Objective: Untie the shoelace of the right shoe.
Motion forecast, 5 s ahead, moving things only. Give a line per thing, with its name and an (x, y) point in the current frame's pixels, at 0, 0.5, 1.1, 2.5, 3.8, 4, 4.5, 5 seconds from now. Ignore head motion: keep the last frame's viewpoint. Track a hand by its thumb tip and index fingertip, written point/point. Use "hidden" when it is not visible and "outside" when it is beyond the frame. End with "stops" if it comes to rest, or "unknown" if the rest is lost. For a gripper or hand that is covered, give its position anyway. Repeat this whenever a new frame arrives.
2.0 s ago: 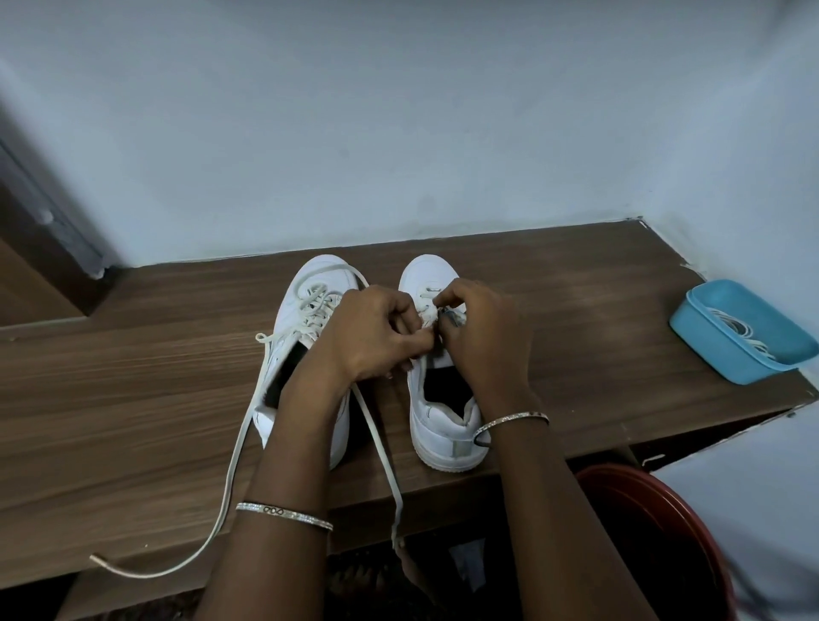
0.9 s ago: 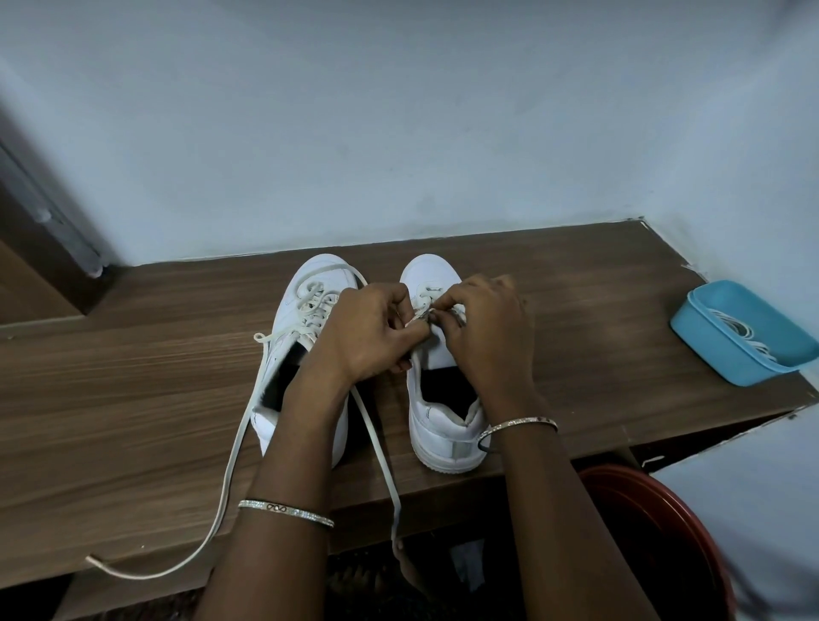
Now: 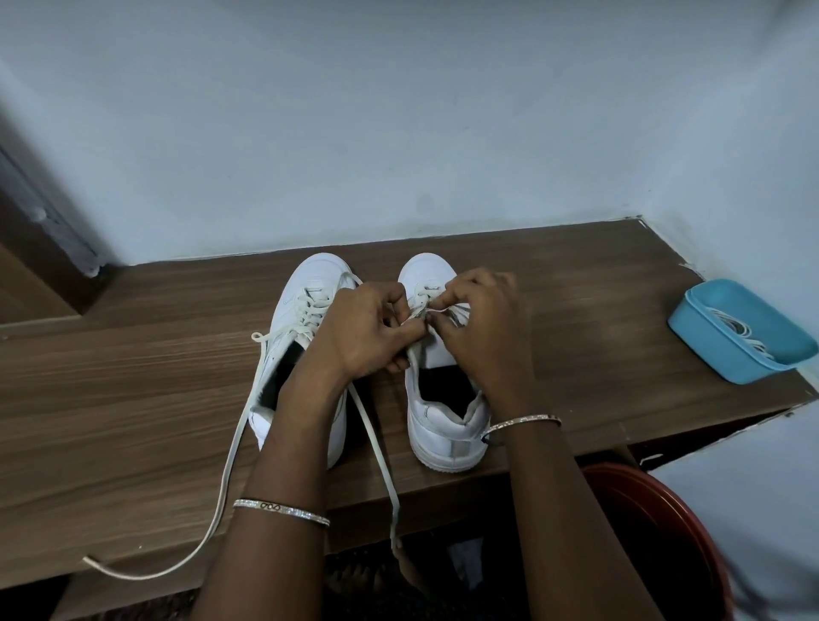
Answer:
white shoelace: (433, 305) (473, 306) (435, 305) (433, 303) stops
left hand: (419, 323)/(400, 331) (416, 326)/(399, 332) (419, 324)/(401, 333) (432, 310)/(408, 333) (394, 297)/(402, 289) (391, 279)/(392, 280) (353, 280)/(350, 276) (389, 291)/(382, 290)
right hand: (431, 315)/(435, 310) (542, 294)/(546, 299) (432, 315)/(434, 312) (439, 300)/(459, 307) (471, 308)/(467, 316) stops

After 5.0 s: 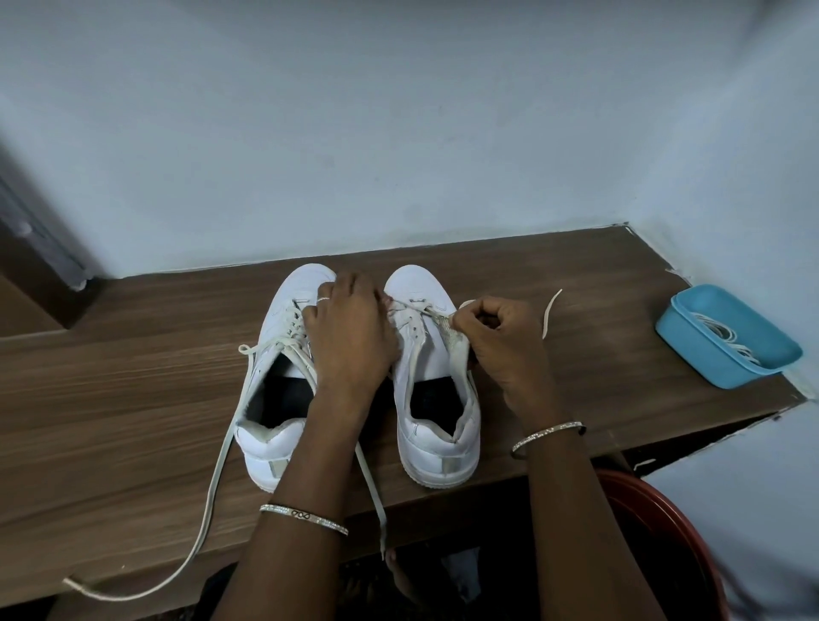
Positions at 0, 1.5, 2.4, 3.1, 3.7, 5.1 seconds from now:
left hand: (377, 302)/(370, 300) (346, 298)/(339, 302) (346, 294)/(338, 299) (404, 312)/(407, 311) (397, 317)/(398, 325) (407, 349)/(390, 342)
right hand: (458, 319)/(452, 327) (457, 318)/(453, 326) (456, 319)/(452, 327) (454, 317)/(452, 327) (452, 318)/(451, 328) (412, 329)/(407, 305)

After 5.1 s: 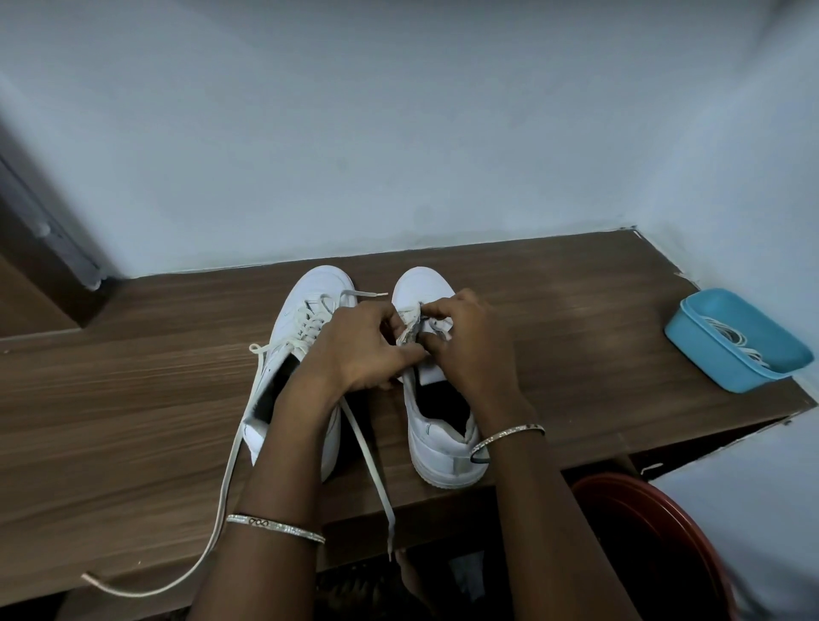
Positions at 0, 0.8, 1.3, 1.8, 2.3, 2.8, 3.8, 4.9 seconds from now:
left hand: (419, 350)/(402, 343) (419, 330)/(382, 350) (419, 333)/(387, 351) (421, 336)/(385, 349) (421, 335)/(379, 348) (423, 336)/(388, 349) (419, 336)/(377, 348) (395, 315)/(403, 295)
right hand: (423, 330)/(418, 306) (470, 301)/(471, 290) (422, 309)/(423, 312) (439, 305)/(437, 318) (462, 291)/(467, 288) (429, 315)/(429, 320) (442, 306)/(443, 313) (429, 320)/(444, 312)

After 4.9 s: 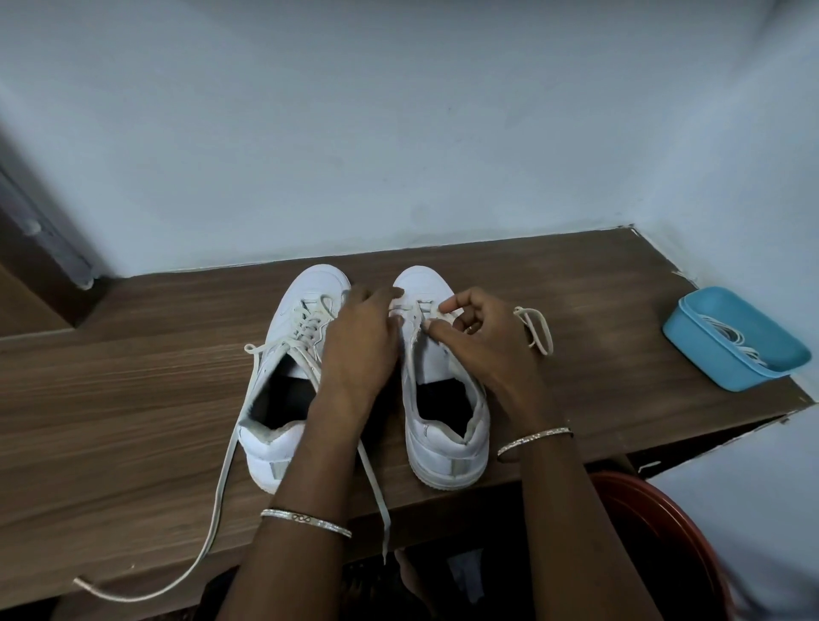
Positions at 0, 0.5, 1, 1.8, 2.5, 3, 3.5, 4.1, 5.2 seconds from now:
white shoelace: (416, 309) (420, 308) (408, 306) (386, 355) (387, 366) (370, 336) (387, 364) (364, 323) (342, 308)
left hand: (392, 314)/(400, 294) (399, 308)/(395, 299) (383, 291)/(378, 302) (380, 279)/(370, 312) (391, 316)/(377, 323) (324, 245)/(316, 278) (389, 315)/(387, 275) (330, 246)/(332, 271) (292, 230)/(308, 237)
right hand: (427, 319)/(442, 311) (441, 320)/(448, 320) (459, 322)/(462, 321) (467, 319)/(471, 316) (466, 319)/(470, 314) (466, 319)/(469, 315) (465, 319)/(469, 315) (466, 319)/(469, 316) (362, 334)/(367, 350)

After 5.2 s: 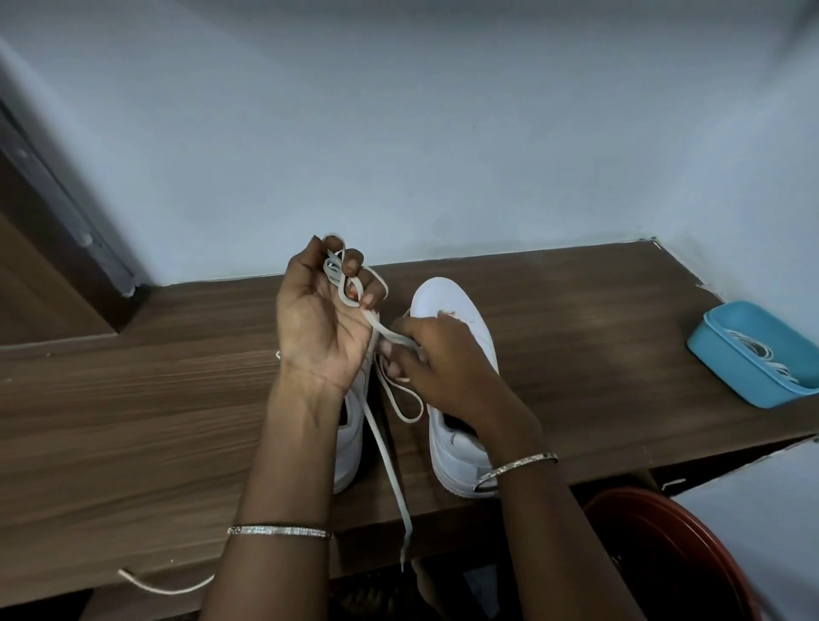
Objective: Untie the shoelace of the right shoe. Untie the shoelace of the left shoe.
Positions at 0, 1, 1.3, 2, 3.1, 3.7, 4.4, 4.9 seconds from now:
white shoelace: (372, 318) (481, 278) (549, 335) (762, 531) hidden (615, 592) stops
white shoelace: (384, 455) (384, 455) (384, 455) (384, 455) (384, 455) (333, 348) stops
left hand: (326, 243)/(342, 250) (467, 276)/(461, 316) (552, 265)/(570, 311) (759, 536)/(757, 535) (489, 395)/(510, 403) (287, 359)/(301, 349) (315, 343)/(317, 341) (321, 352)/(310, 350)
right hand: (388, 343)/(392, 358) (570, 232)/(556, 254) (577, 303)/(539, 316) (796, 516)/(808, 534) (554, 380)/(544, 392) (353, 361)/(335, 352) (339, 346)/(340, 348) (327, 356)/(330, 345)

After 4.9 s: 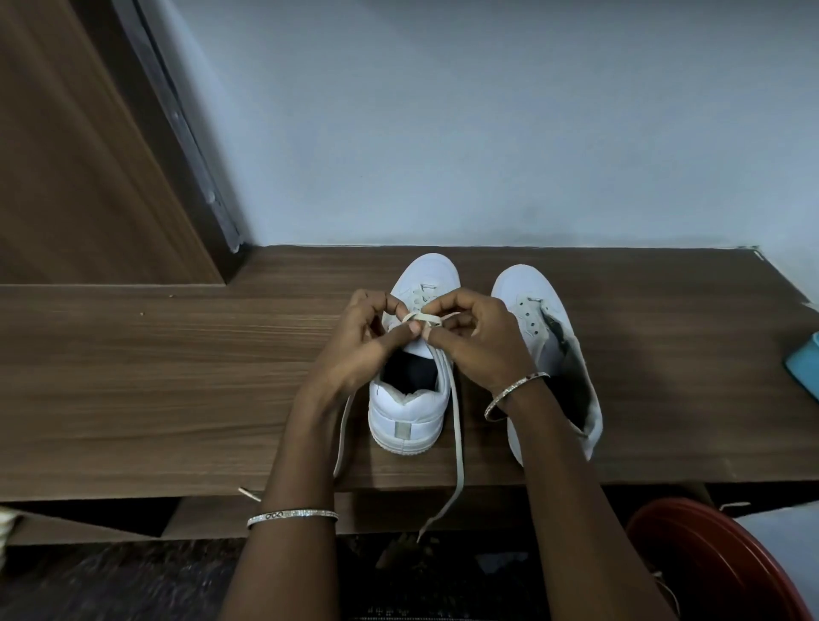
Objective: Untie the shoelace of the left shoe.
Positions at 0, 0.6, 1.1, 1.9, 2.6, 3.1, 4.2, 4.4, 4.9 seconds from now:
white shoelace: (424, 319) (424, 311) (423, 313) (428, 313) (428, 313) (413, 305) (423, 306) (410, 307) (394, 321)
left hand: (421, 323)/(413, 320) (281, 323)/(287, 315) (275, 325)/(230, 340) (420, 324)/(429, 305) (424, 322)/(417, 314) (362, 284)/(376, 286) (428, 316)/(421, 314) (367, 275)/(371, 288) (265, 315)/(244, 315)
right hand: (423, 328)/(428, 318) (552, 268)/(548, 273) (575, 249)/(553, 266) (427, 328)/(445, 317) (435, 333)/(450, 334) (441, 336)/(456, 335) stops

